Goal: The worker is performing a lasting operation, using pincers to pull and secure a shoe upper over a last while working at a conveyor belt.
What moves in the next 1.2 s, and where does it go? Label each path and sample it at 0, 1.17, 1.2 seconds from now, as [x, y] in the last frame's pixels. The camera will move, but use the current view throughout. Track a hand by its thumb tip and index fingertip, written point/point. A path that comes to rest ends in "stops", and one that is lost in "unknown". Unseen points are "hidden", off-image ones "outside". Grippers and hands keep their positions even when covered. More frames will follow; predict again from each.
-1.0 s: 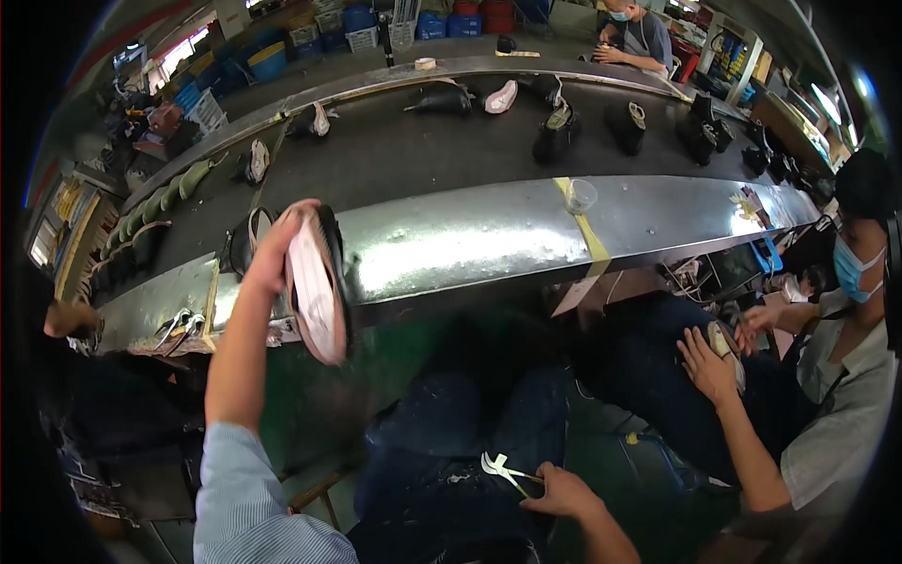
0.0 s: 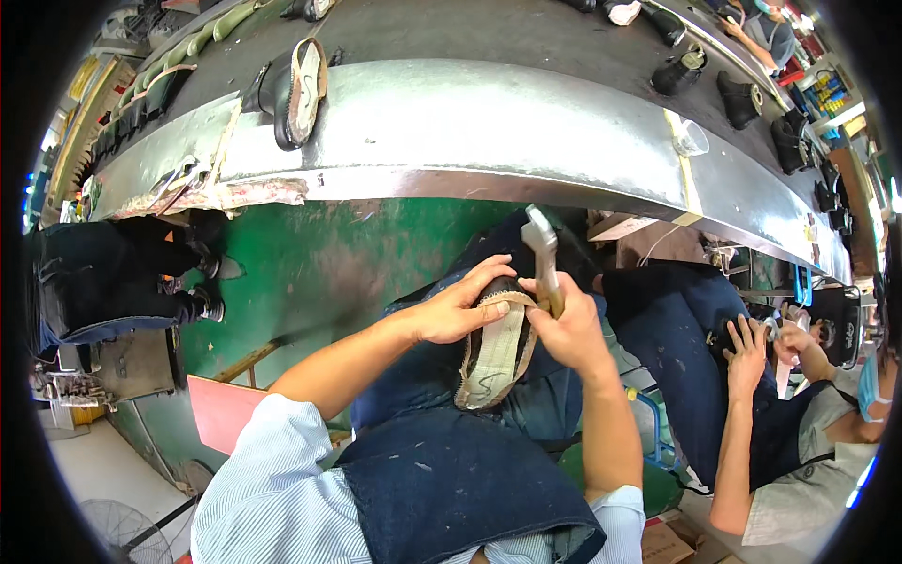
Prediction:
metal lasting pincers: [545, 264] [557, 416] [571, 406]
left hand: [504, 313]/[516, 275] [511, 353]/[518, 296] [512, 361]/[520, 298]
right hand: [534, 306]/[537, 282] [553, 444]/[555, 407] [551, 459]/[552, 417]

